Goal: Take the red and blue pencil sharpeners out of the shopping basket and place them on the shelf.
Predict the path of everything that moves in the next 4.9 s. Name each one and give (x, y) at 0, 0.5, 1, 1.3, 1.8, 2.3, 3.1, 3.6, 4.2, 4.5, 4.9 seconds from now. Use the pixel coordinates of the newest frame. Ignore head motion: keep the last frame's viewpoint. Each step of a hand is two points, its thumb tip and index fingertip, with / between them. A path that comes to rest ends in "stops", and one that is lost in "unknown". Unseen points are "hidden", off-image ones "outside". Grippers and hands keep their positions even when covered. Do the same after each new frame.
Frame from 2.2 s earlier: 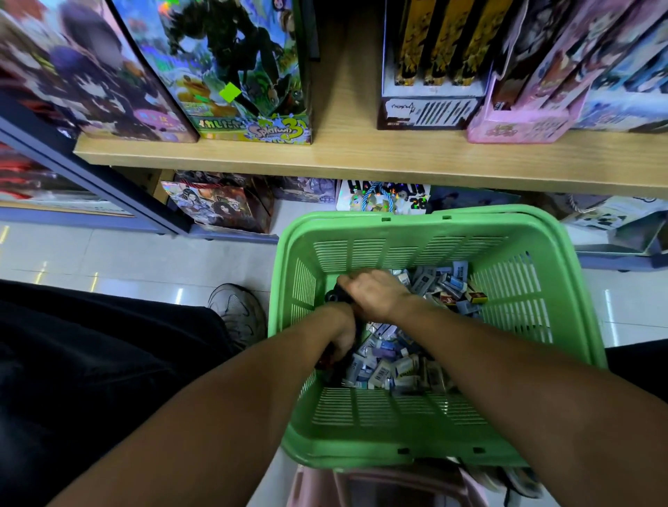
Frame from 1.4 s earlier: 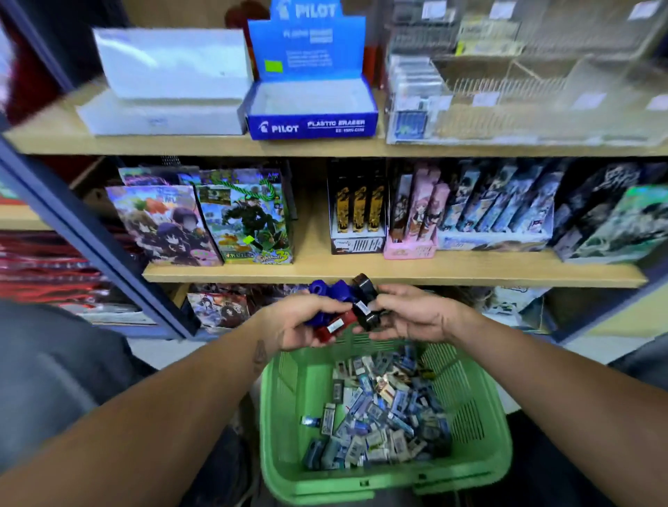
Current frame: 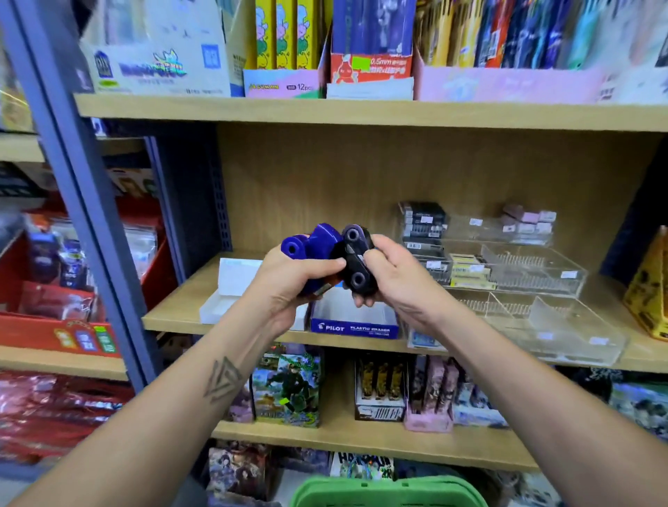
black pencil sharpener: (356, 239) (360, 202) (374, 223) (377, 232) (377, 229) (382, 243) hidden hidden hidden hidden hidden
black pencil sharpener: (358, 274) (310, 194) (329, 205) (349, 214) (361, 235) (353, 223) (349, 214) (380, 233) (381, 244) stops
red pencil sharpener: (315, 285) (292, 218) (307, 231) (317, 239) (333, 252) (328, 247) (328, 239) stops
blue pencil sharpener: (324, 240) (280, 181) (311, 189) (331, 195) (341, 214) (325, 207) (322, 199) (334, 201) stops
blue pencil sharpener: (295, 249) (264, 195) (294, 201) (315, 207) (321, 220) (309, 218) (308, 212) (318, 210) stops
left hand: (344, 264)/(327, 247) (308, 198)/(287, 193) (330, 208)/(309, 196) (349, 218)/(329, 201) (356, 241)/(347, 229) (347, 226)/(332, 222) (345, 215)/(325, 211) (348, 222)/(329, 207) (346, 223)/(332, 214) stops
right hand: (366, 253)/(352, 257) (356, 206)/(352, 182) (375, 221)/(370, 206) (381, 236)/(376, 224) (383, 232)/(374, 223) (387, 248)/(380, 233) (367, 222)/(345, 206) (383, 237)/(374, 219) (386, 252)/(377, 241) stops

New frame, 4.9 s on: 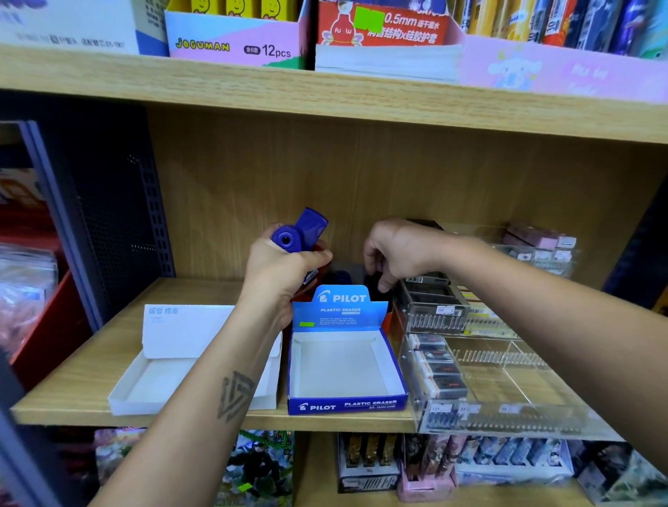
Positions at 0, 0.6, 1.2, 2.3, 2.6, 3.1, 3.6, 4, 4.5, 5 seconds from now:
red pencil sharpener: (310, 278) (308, 278) hidden (318, 256) (323, 260) (318, 271) (314, 288) stops
blue pencil sharpener: (310, 226) (310, 227) (285, 230) (303, 222) (295, 227) (263, 212) (283, 231) (306, 242) (347, 273) (342, 289)
blue pencil sharpener: (286, 239) (285, 239) (259, 241) (273, 228) (266, 228) (241, 219) (246, 229) (268, 232) (283, 248) (294, 238)
blue Pilot eraser display box: (343, 361) (343, 361) (318, 358) (250, 353) stops
left hand: (332, 256)/(310, 242) (330, 258)/(309, 240) (300, 263)/(280, 238) (321, 249)/(296, 230) (308, 256)/(285, 230) (280, 233)/(266, 229) (279, 238)/(271, 241) (303, 252)/(290, 251) (304, 223)/(290, 238) (301, 235)/(291, 231)
right hand: (381, 293)/(371, 276) (376, 291)/(370, 285) (330, 307)/(333, 294) (335, 255)/(328, 236) (325, 267)/(316, 242) (314, 266)/(309, 248) (307, 285)/(309, 277) (319, 256)/(301, 234) (345, 280)/(339, 258) (335, 294)/(332, 280)

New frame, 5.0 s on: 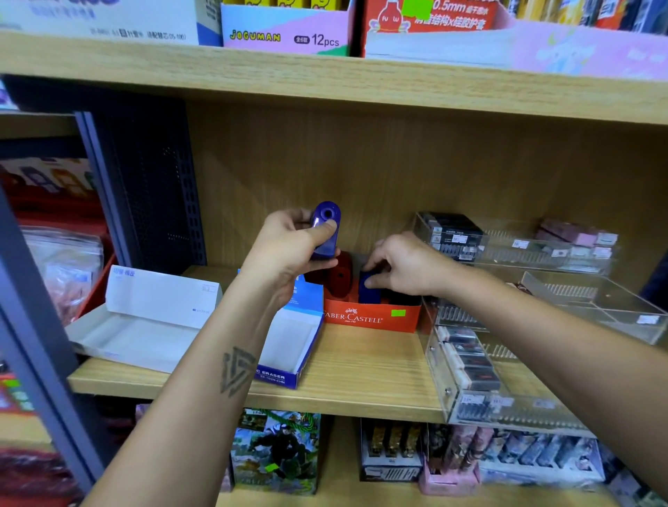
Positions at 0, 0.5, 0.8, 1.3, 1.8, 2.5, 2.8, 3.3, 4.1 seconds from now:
blue pencil sharpener: (326, 228) (339, 240) (358, 227) (377, 240) (372, 259) (375, 260) (371, 258) (369, 263) (374, 267)
blue Pilot eraser display box: (287, 339) (287, 339) (287, 339) (251, 330) (248, 328) (247, 330) (246, 330) (246, 330) (261, 332)
white cardboard display box: (148, 320) (148, 320) (148, 320) (148, 320) (148, 320) (148, 320) (148, 320) (148, 320) (123, 320)
left hand: (333, 225)/(323, 221) (345, 251)/(332, 227) (344, 248)/(330, 219) (335, 273)/(353, 264) (337, 275)/(350, 264) (338, 274)/(348, 262) (335, 277)/(346, 263) (334, 277)/(352, 266) (212, 315)/(215, 307)
right hand: (363, 285)/(360, 271) (366, 232)/(352, 211) (366, 220)/(367, 205) (379, 239)/(376, 221) (371, 260)/(367, 242) (376, 258)/(371, 247) (373, 256)/(370, 244) (379, 259)/(368, 252) (276, 347)/(278, 352)

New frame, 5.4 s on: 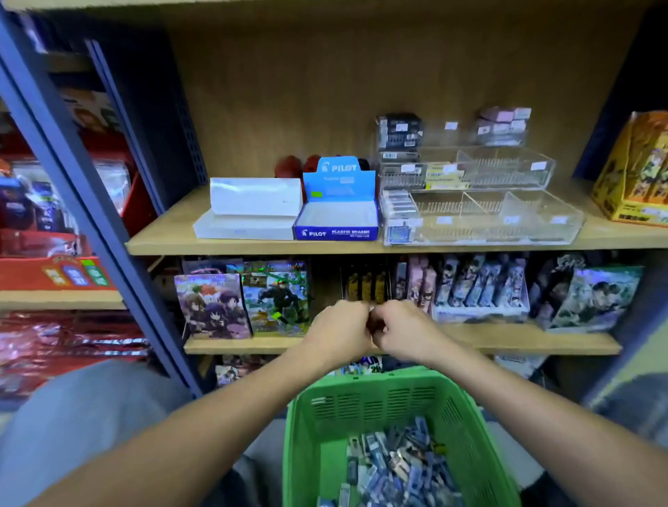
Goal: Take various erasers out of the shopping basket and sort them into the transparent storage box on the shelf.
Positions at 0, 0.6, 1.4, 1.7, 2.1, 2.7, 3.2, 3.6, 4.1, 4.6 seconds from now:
yellow and red eraser: hidden hidden (392, 462) (392, 462) (391, 467) (382, 459) (369, 466) (371, 457) (383, 423) (404, 314)
handful of assorted erasers: hidden hidden hidden hidden (373, 459) (373, 484) (360, 478) (359, 470) (370, 436) (376, 348)
left hand: (364, 326)/(362, 323) (368, 453)/(361, 447) (389, 487)/(369, 451) (393, 486)/(367, 456) (393, 483)/(372, 455) (371, 462)/(372, 459) (371, 442)/(370, 447) (373, 435)/(374, 439) (386, 397)/(384, 400) (387, 312)/(395, 323)
right hand: (380, 334)/(378, 336) (412, 459)/(414, 440) (394, 477)/(408, 433) (395, 482)/(406, 430) (397, 481)/(405, 443) (378, 473)/(387, 443) (379, 455)/(370, 432) (371, 435)/(369, 421) (383, 422)/(374, 399) (396, 336)/(393, 317)

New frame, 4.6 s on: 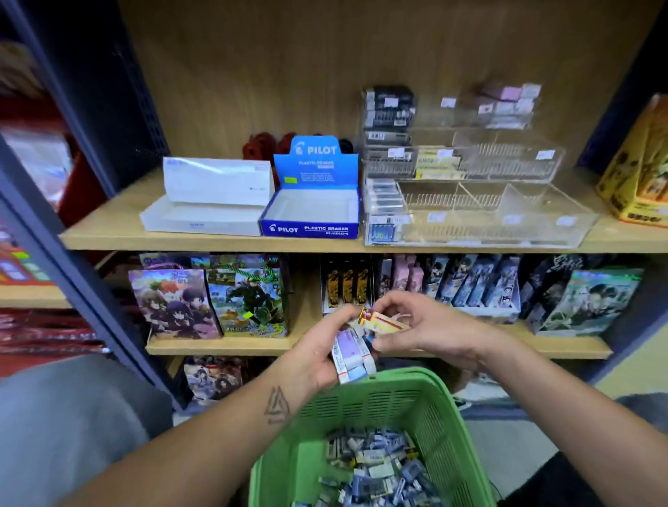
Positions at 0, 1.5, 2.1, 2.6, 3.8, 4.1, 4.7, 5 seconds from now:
yellow and red eraser: (383, 323) (436, 151) (436, 156) (436, 149) stops
dark blue Pilot eraser: hidden hidden hidden hidden (440, 93) (413, 88) (317, 188) (296, 206)
white eraser with black label: hidden hidden hidden hidden hidden hidden (239, 126) (236, 169)
handful of assorted erasers: (353, 355) (401, 114) (394, 113) (388, 131) (381, 128) (361, 132) (230, 159) (222, 195)
left hand: (367, 314)/(375, 327) (417, 77)/(416, 85) (408, 74)/(405, 85) (395, 90)/(395, 102) (402, 95)/(402, 105) (378, 99)/(378, 105) (237, 128)/(231, 130) (238, 165)/(226, 157)
right hand: (374, 346)/(372, 322) (446, 149)/(440, 138) (451, 146)/(442, 142) (419, 117)/(408, 114) (450, 107)/(452, 80) (416, 88)/(416, 59) (299, 180)/(300, 170) (288, 207)/(292, 200)

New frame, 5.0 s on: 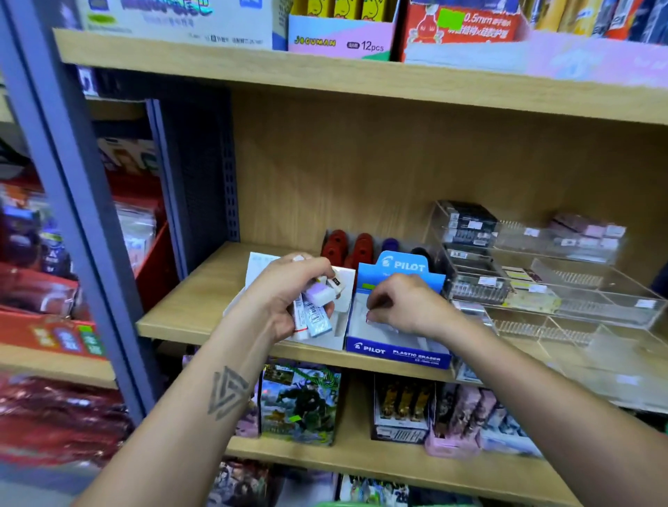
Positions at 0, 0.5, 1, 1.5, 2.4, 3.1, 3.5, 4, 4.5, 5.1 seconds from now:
dark blue Pilot eraser: (374, 317) (377, 311) (371, 307) hidden hidden hidden hidden (407, 299) (407, 299) hidden
white eraser with black label: (332, 284) (341, 305) (348, 307) (363, 279) (455, 280) (538, 277) (564, 209) hidden hidden hidden
handful of assorted erasers: (314, 308) (322, 324) (326, 323) (335, 310) (408, 305) (491, 300) (495, 248) (474, 242) (479, 244) (512, 255)
left hand: (334, 280)/(324, 272) (346, 300)/(339, 290) (350, 301)/(345, 291) (366, 279)/(361, 274) (445, 285)/(438, 265) (526, 281)/(519, 265) (517, 226)/(519, 223) (493, 222)/(491, 220) (499, 218)/(497, 222) (518, 217)/(523, 228)
right hand: (367, 318)/(368, 309) (388, 314)/(378, 305) (391, 310)/(383, 309) (371, 304)/(366, 278) (466, 301)/(471, 274) (548, 290)/(537, 269) (564, 217)/(558, 205) (526, 236)/(510, 237) (525, 223)/(502, 231) (540, 245)/(529, 215)

